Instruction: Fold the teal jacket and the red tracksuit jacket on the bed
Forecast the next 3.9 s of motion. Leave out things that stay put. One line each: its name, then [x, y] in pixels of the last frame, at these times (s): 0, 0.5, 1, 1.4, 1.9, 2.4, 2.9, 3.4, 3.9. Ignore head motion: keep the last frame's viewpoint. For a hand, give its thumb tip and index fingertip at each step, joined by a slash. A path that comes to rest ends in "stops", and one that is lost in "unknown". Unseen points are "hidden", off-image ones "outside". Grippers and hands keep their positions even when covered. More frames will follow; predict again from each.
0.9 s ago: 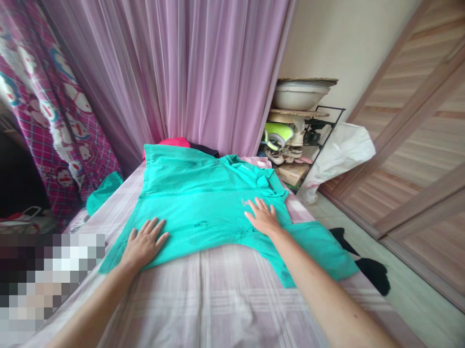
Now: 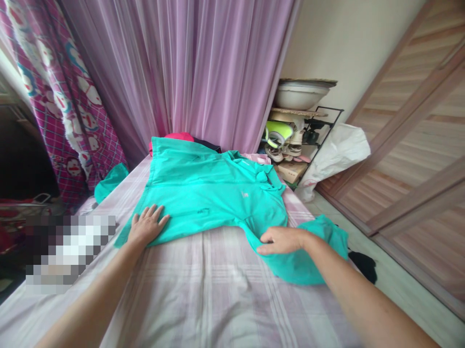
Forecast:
right hand: [254, 250]/[270, 252] [239, 249]/[248, 253] [263, 210]/[266, 203] [278, 207]/[285, 208] [284, 207]/[285, 210] [223, 224]/[223, 205] [222, 231]/[222, 212] [224, 215]/[221, 210] [217, 199]/[213, 199]

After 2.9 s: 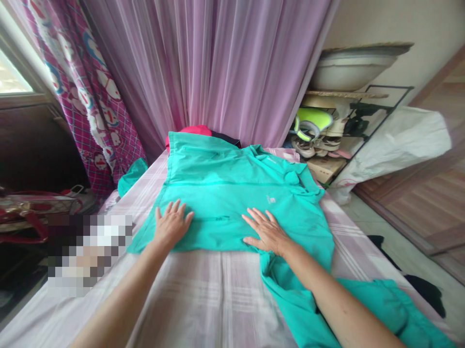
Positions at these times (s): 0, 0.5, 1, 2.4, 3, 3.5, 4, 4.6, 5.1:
left hand: [193, 214]/[188, 205] [206, 221]/[203, 208] [208, 223]/[204, 209] [209, 217]/[209, 211] [224, 200]/[222, 192] [229, 201]/[225, 190] [233, 199]/[230, 187] stops
right hand: [242, 239]/[241, 217] [244, 222]/[241, 215] [236, 201]/[231, 200] [261, 186]/[258, 183] [259, 186]/[257, 183] [259, 185]/[257, 183] [256, 186]/[255, 183] [314, 191]/[311, 189] [250, 198]/[253, 189]

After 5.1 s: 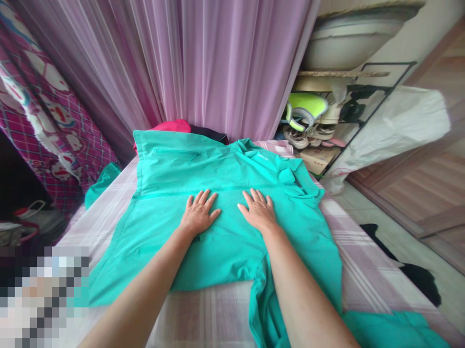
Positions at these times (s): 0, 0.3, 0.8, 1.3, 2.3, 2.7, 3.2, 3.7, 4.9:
left hand: [219, 210]/[216, 194] [207, 211]/[204, 195] [154, 209]/[150, 199] [139, 209]/[135, 203] [141, 208]/[136, 201] [142, 209]/[137, 201] [143, 209]/[141, 202] [143, 208]/[143, 200] [189, 286]/[182, 239]
right hand: [240, 205]/[244, 193] [240, 204]/[244, 192] [241, 205]/[244, 192] [243, 203]/[247, 192] [273, 188]/[277, 185] [288, 179]/[295, 181] [289, 179]/[296, 177] [230, 220]/[232, 204] [214, 284]/[214, 242]

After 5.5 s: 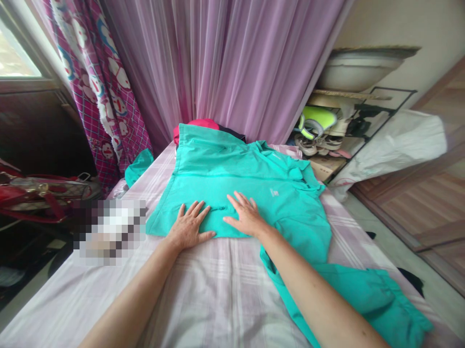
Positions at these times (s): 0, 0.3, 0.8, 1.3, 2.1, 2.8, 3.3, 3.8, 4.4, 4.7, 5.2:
right hand: [225, 219]/[228, 198] [217, 232]/[224, 204] [276, 213]/[280, 203] [282, 213]/[285, 205] [282, 213]/[285, 205] [282, 212]/[284, 204] [278, 214]/[280, 205] [293, 211]/[297, 205] [297, 212]/[300, 206] [297, 209]/[301, 203] [299, 199]/[311, 198]

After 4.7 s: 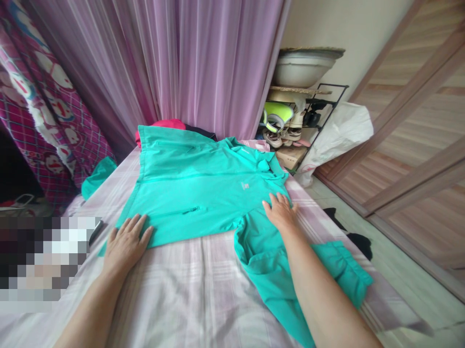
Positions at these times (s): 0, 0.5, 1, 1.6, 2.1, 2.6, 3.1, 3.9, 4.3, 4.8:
left hand: [149, 228]/[146, 215] [149, 229]/[147, 216] [150, 229]/[147, 216] [152, 229]/[148, 216] [154, 229]/[149, 217] [188, 235]/[187, 219] [151, 227]/[147, 216] [133, 226]/[133, 218] [179, 241]/[180, 223] [177, 241]/[179, 224]
right hand: [265, 200]/[269, 194] [267, 190]/[278, 188] [267, 190]/[276, 186] [252, 194]/[258, 187] [218, 220]/[217, 205] [220, 218]/[218, 205] stops

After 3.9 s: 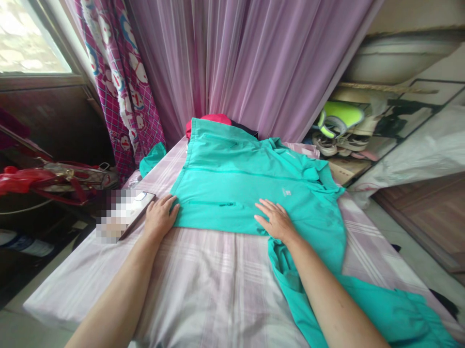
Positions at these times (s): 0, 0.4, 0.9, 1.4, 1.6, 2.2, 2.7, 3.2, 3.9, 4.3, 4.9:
left hand: [178, 204]/[177, 197] [214, 228]/[215, 212] [212, 228]/[214, 212] [211, 223]/[213, 214] [215, 221]/[216, 214] [243, 232]/[246, 214] [243, 234]/[246, 215] [244, 234]/[247, 215] [244, 234]/[245, 211] [233, 222]/[227, 201] [194, 205]/[193, 198]
right hand: [256, 215]/[254, 205] [256, 215]/[253, 205] [255, 216]/[253, 205] [255, 218]/[250, 209] [255, 218]/[250, 213] [254, 208]/[252, 193] [259, 202]/[258, 191] [259, 211]/[254, 194] [260, 205]/[255, 195] stops

